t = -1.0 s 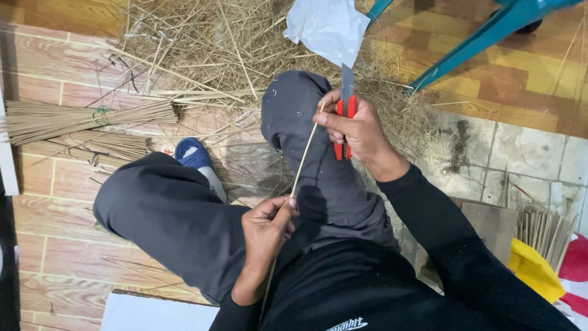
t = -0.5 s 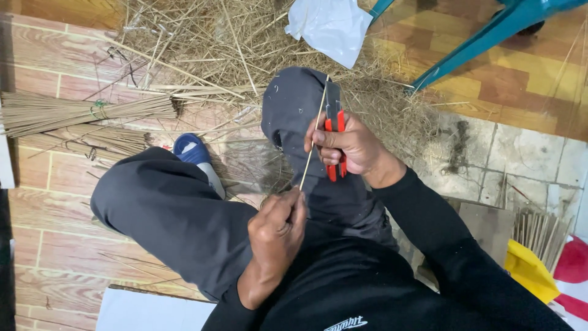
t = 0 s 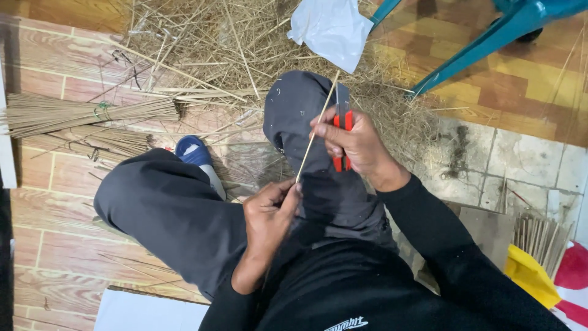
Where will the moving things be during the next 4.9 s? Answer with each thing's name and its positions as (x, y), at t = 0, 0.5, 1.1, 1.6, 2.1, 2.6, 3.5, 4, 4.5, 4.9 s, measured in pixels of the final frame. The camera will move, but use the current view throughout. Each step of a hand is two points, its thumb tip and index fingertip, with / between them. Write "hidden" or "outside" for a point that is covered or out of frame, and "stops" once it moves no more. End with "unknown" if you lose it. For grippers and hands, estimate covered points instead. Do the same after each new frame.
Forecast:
thin bamboo stick: (294, 193) (290, 181) (292, 182) (288, 203) (283, 227) (275, 241) (282, 218) (276, 250) (286, 194) (283, 198)
red utility knife: (343, 129) (330, 151) (332, 150) (332, 149) (333, 149) (335, 144) (333, 148) (334, 143) (327, 160) (329, 156)
left hand: (299, 187)/(298, 182) (297, 159)/(300, 157) (297, 160)/(299, 157) (292, 185)/(293, 182) (288, 209)/(288, 201) (276, 225)/(280, 221) (286, 195)/(288, 192) (280, 227)/(286, 225) (294, 166)/(295, 165) (292, 174)/(291, 173)
right hand: (316, 125)/(316, 120) (317, 154)/(313, 142) (314, 153)/(309, 144) (315, 151)/(310, 138) (316, 150)/(309, 137) (323, 144)/(319, 131) (316, 150)/(310, 138) (325, 144)/(317, 130) (312, 162)/(310, 156) (311, 158)/(310, 152)

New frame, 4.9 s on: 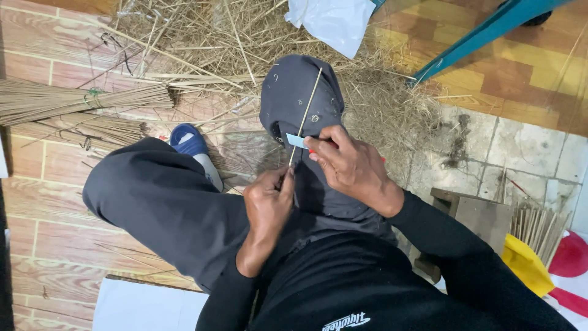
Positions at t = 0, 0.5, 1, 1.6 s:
thin bamboo stick: (282, 195) (277, 206) (283, 194) (273, 224)
left hand: (291, 170)/(290, 169) (285, 179)/(286, 175) (291, 171)/(290, 164) (282, 206)/(278, 193)
right hand: (311, 154)/(310, 147) (306, 164)/(312, 159) (312, 156)/(306, 146) (317, 153)/(311, 139)

